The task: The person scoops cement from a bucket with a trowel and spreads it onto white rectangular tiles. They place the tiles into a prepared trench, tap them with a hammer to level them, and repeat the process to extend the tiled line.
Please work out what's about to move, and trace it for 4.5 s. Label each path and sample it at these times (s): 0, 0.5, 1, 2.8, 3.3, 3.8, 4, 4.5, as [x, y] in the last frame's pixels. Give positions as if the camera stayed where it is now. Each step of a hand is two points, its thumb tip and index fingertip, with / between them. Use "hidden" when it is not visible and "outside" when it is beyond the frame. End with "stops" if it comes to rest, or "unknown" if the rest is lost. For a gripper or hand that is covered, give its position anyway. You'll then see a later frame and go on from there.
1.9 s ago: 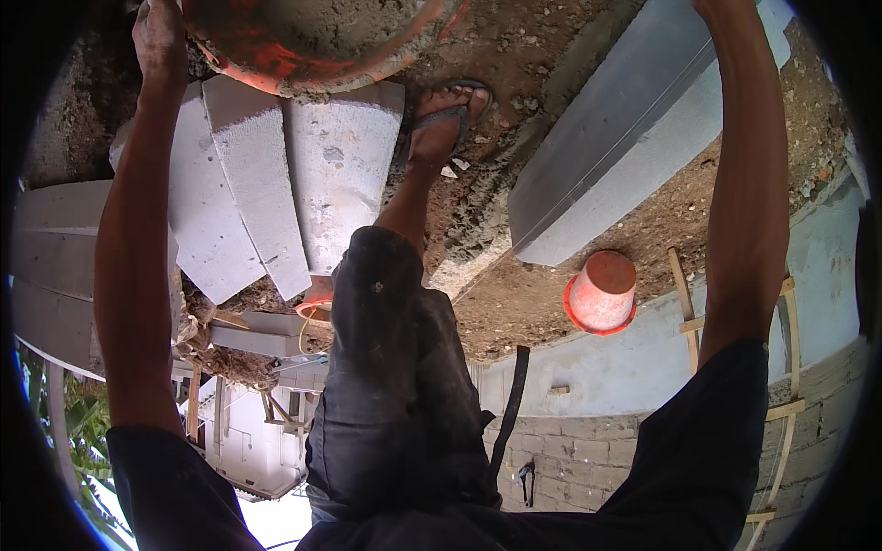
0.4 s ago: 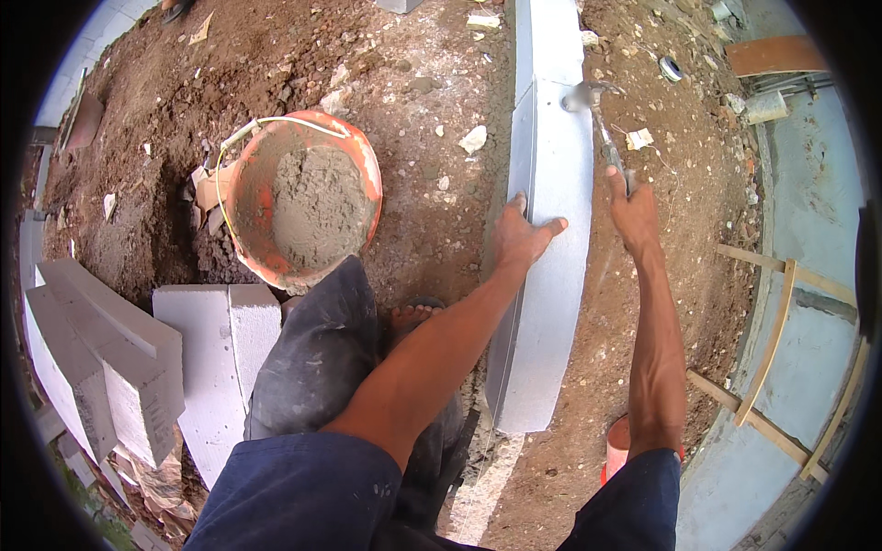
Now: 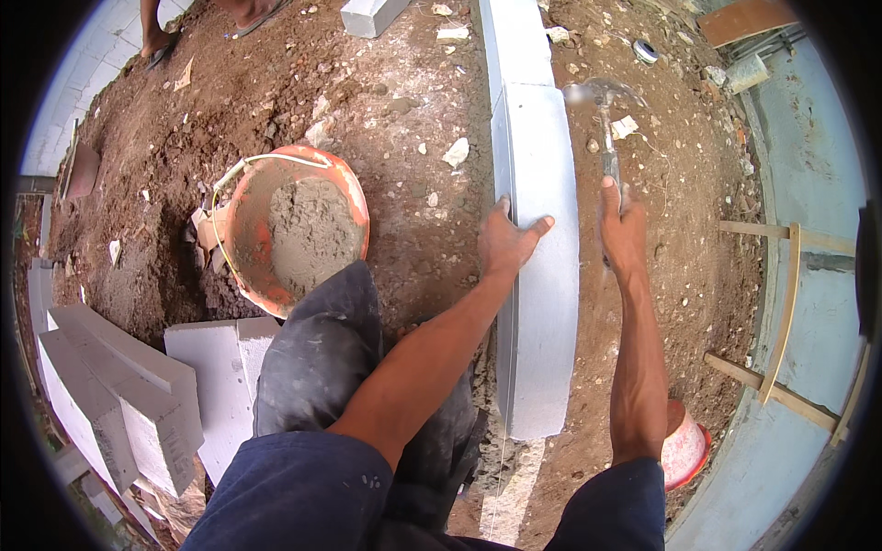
steel claw hammer: [608, 145] [586, 484] [522, 462] [660, 201] [588, 145] [610, 127] [624, 125] [621, 376]
left hand: [549, 224]/[506, 202] [552, 216]/[515, 190] [545, 229]/[521, 204] [559, 236]/[509, 210] [561, 225]/[520, 200] [544, 223]/[518, 205] [550, 228]/[523, 207] [567, 339]/[586, 291]
right hand: [607, 185]/[604, 213] [586, 487]/[571, 491] [530, 465]/[525, 472] [639, 250]/[635, 250] [597, 193]/[604, 181] [608, 179]/[608, 169] [614, 177]/[620, 166] [619, 392]/[606, 398]

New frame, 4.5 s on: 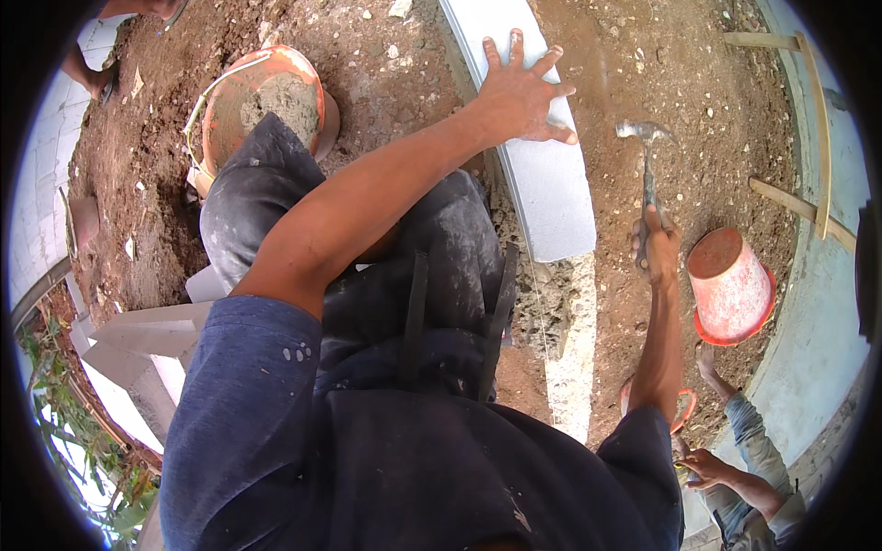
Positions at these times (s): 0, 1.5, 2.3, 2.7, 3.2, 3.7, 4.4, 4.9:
steel claw hammer: [648, 182] outside [631, 24] [586, 220] [647, 177] outside outside [588, 2]
left hand: [565, 140]/[568, 84] [535, 101]/[484, 80] [542, 143]/[494, 123] [539, 143]/[502, 124] [545, 126]/[503, 109] [522, 66]/[482, 53] [518, 66]/[467, 56] [509, 67]/[478, 55]
right hand: [651, 201]/[639, 212] outside [624, 79]/[617, 90] [582, 282]/[575, 289] [624, 238]/[610, 248] outside/[541, 7] outside/[529, 0] [582, 50]/[566, 84]

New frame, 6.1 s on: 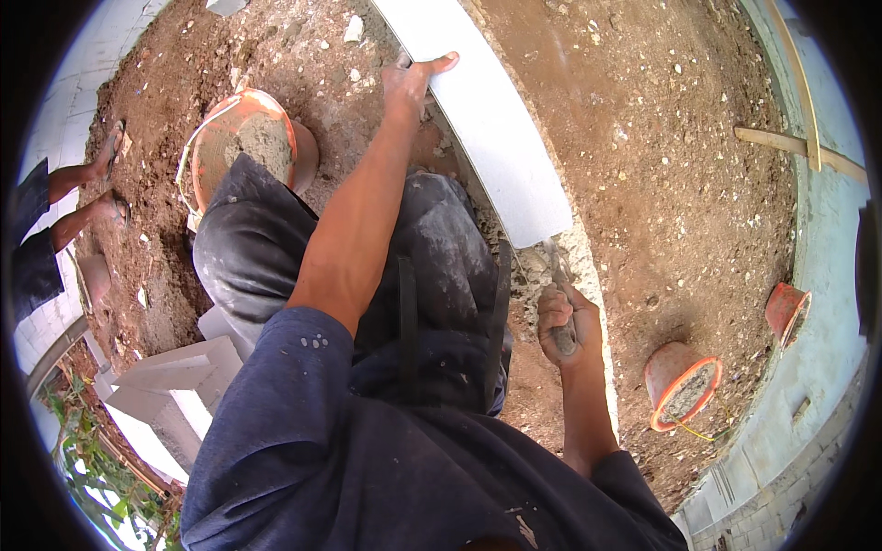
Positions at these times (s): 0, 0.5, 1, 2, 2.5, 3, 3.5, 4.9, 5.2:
steel claw hammer: [558, 282] [571, 298] outside outside outside [546, 32] [646, 183] [565, 223] [551, 134]
left hand: [455, 58]/[421, 55] [453, 57]/[428, 53] [463, 66]/[416, 61] [467, 64]/[422, 52] [469, 67]/[425, 54] outside [487, 157]/[467, 154] [508, 157]/[487, 147] [465, 118]/[457, 128]
right hand: [566, 279]/[564, 292] [577, 290]/[573, 293] [492, 17]/[497, 27] outside outside [560, 116]/[558, 119] [627, 241]/[617, 243] [557, 274]/[550, 288] [556, 192]/[553, 211]

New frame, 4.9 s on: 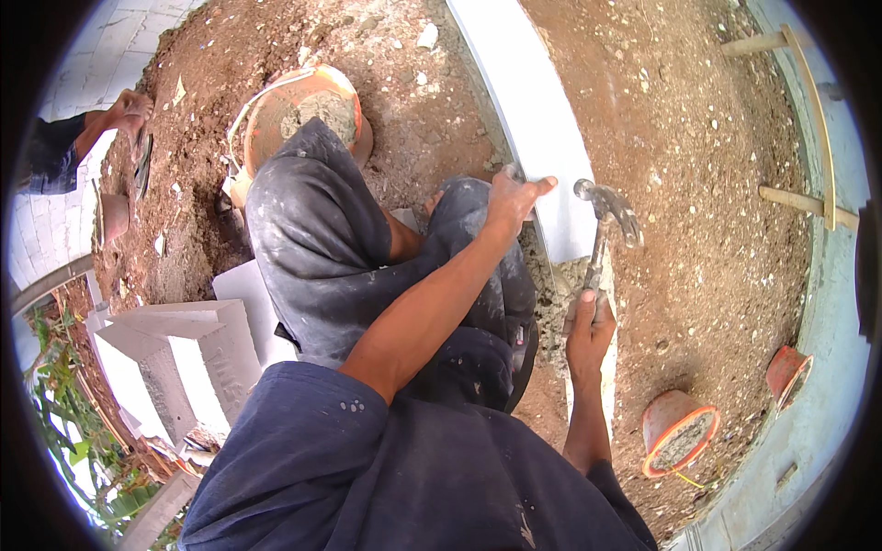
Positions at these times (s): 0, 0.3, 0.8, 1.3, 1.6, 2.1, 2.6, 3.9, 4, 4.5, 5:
steel claw hammer: [599, 244] [603, 158] [610, 75] [187, 61] [56, 311] [104, 326] hidden [100, 386] [100, 386] hidden hidden
left hand: [552, 181]/[533, 170] [521, 138]/[510, 146] [480, 93]/[443, 84] [135, 371]/[117, 377] [192, 396]/[176, 395] [166, 360]/[161, 352] [171, 342]/[169, 340] [193, 407]/[188, 409] [332, 454]/[328, 449] outside outside
right hand: [583, 294]/[574, 309] [596, 215]/[589, 234] [614, 160]/[618, 190] [345, 95]/[363, 86] [138, 255]/[159, 246] [100, 308]/[106, 305] [110, 316]/[108, 298] [195, 332]/[170, 321] [199, 343]/[174, 319] [203, 365]/[182, 338] [180, 360]/[182, 322]

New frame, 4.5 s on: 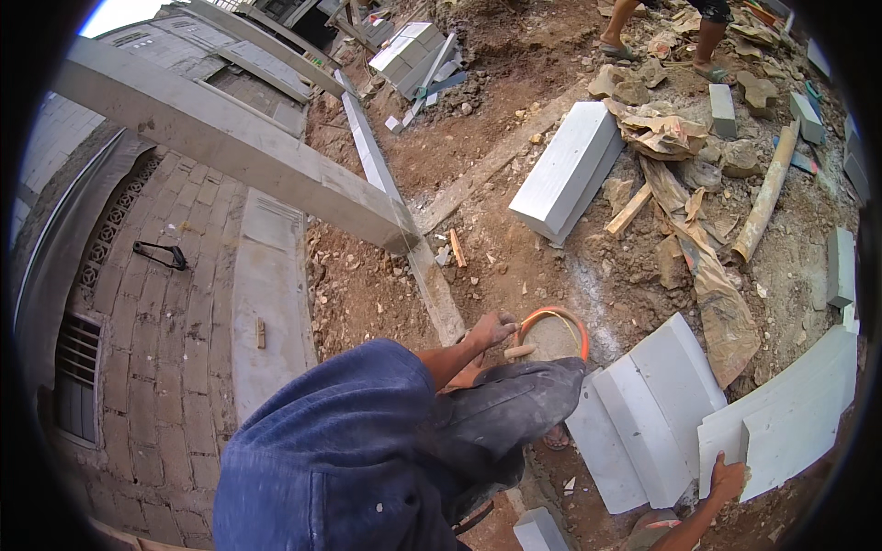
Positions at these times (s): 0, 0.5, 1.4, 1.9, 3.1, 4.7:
left hand: [514, 329]/[512, 323] [431, 351]/[442, 332] [409, 238]/[410, 239] [395, 216]/[394, 220] [344, 144]/[345, 148] [374, 106]/[377, 111]
right hand: [725, 456]/[738, 469] [735, 468]/[733, 480] [460, 215]/[469, 218] [513, 193]/[515, 196] [412, 71]/[418, 71] [367, 87]/[366, 85]

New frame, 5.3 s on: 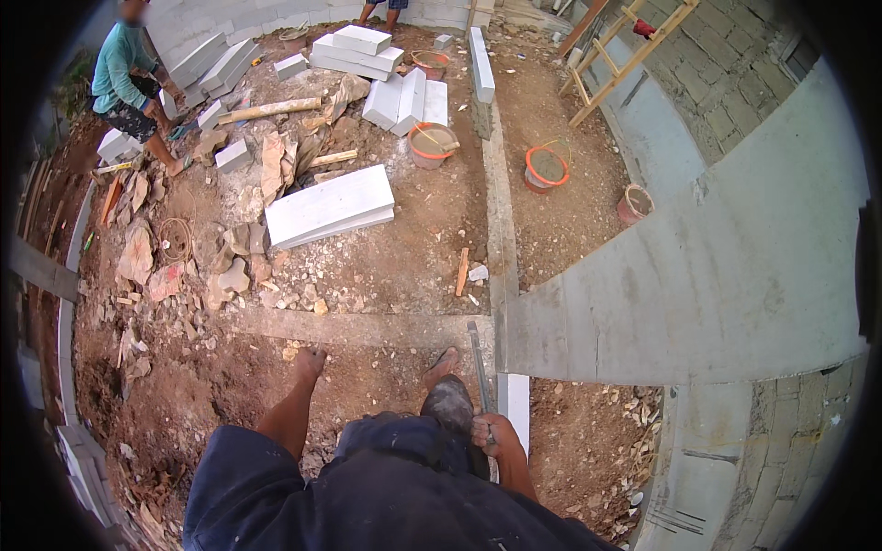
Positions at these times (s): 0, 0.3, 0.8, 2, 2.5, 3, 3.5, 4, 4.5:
hatchet with metal handle: [480, 375] [460, 299] [491, 216] [376, 109] [438, 129] [487, 171] [419, 123] [391, 136] [391, 136]
trowel with wooden handle: [449, 146] [449, 146] [449, 146] [449, 146] [449, 146] [449, 146] [449, 146] [449, 146] [451, 164]
left hand: [328, 354]/[322, 361] [334, 376]/[334, 380] [384, 264]/[379, 266] [407, 89]/[407, 91] [463, 92]/[460, 97] [443, 140]/[434, 145] [436, 158]/[426, 163] stops
right hand: [476, 418]/[476, 418] [468, 321]/[470, 326] [496, 211]/[496, 222] [413, 76]/[408, 89] [455, 101]/[449, 106] [481, 148]/[483, 149] [420, 105]/[421, 107] [428, 146]/[424, 148] [455, 167]/[465, 173]

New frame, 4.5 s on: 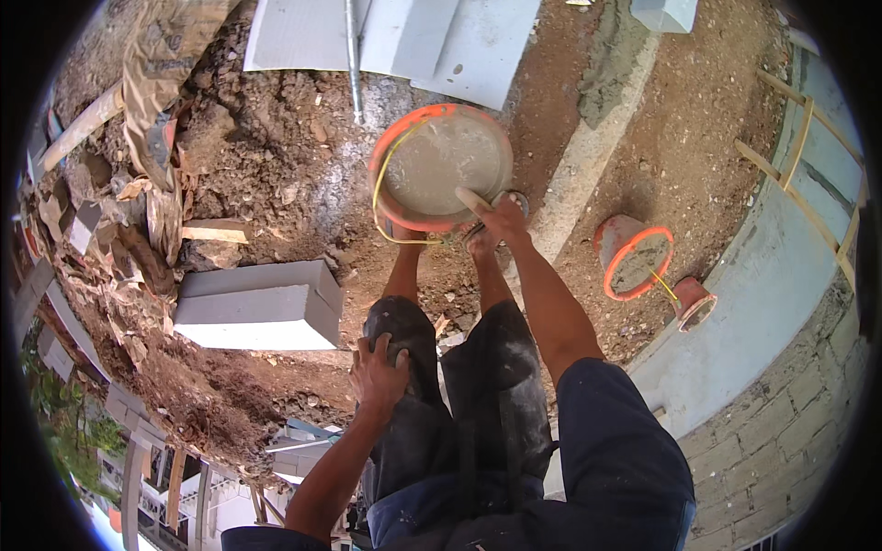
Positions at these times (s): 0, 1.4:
trowel with wooden handle: [473, 202] [490, 257]
left hand: [404, 355]/[387, 336] [375, 217]/[395, 224]
right hand: [478, 206]/[499, 205] [492, 297]/[506, 285]

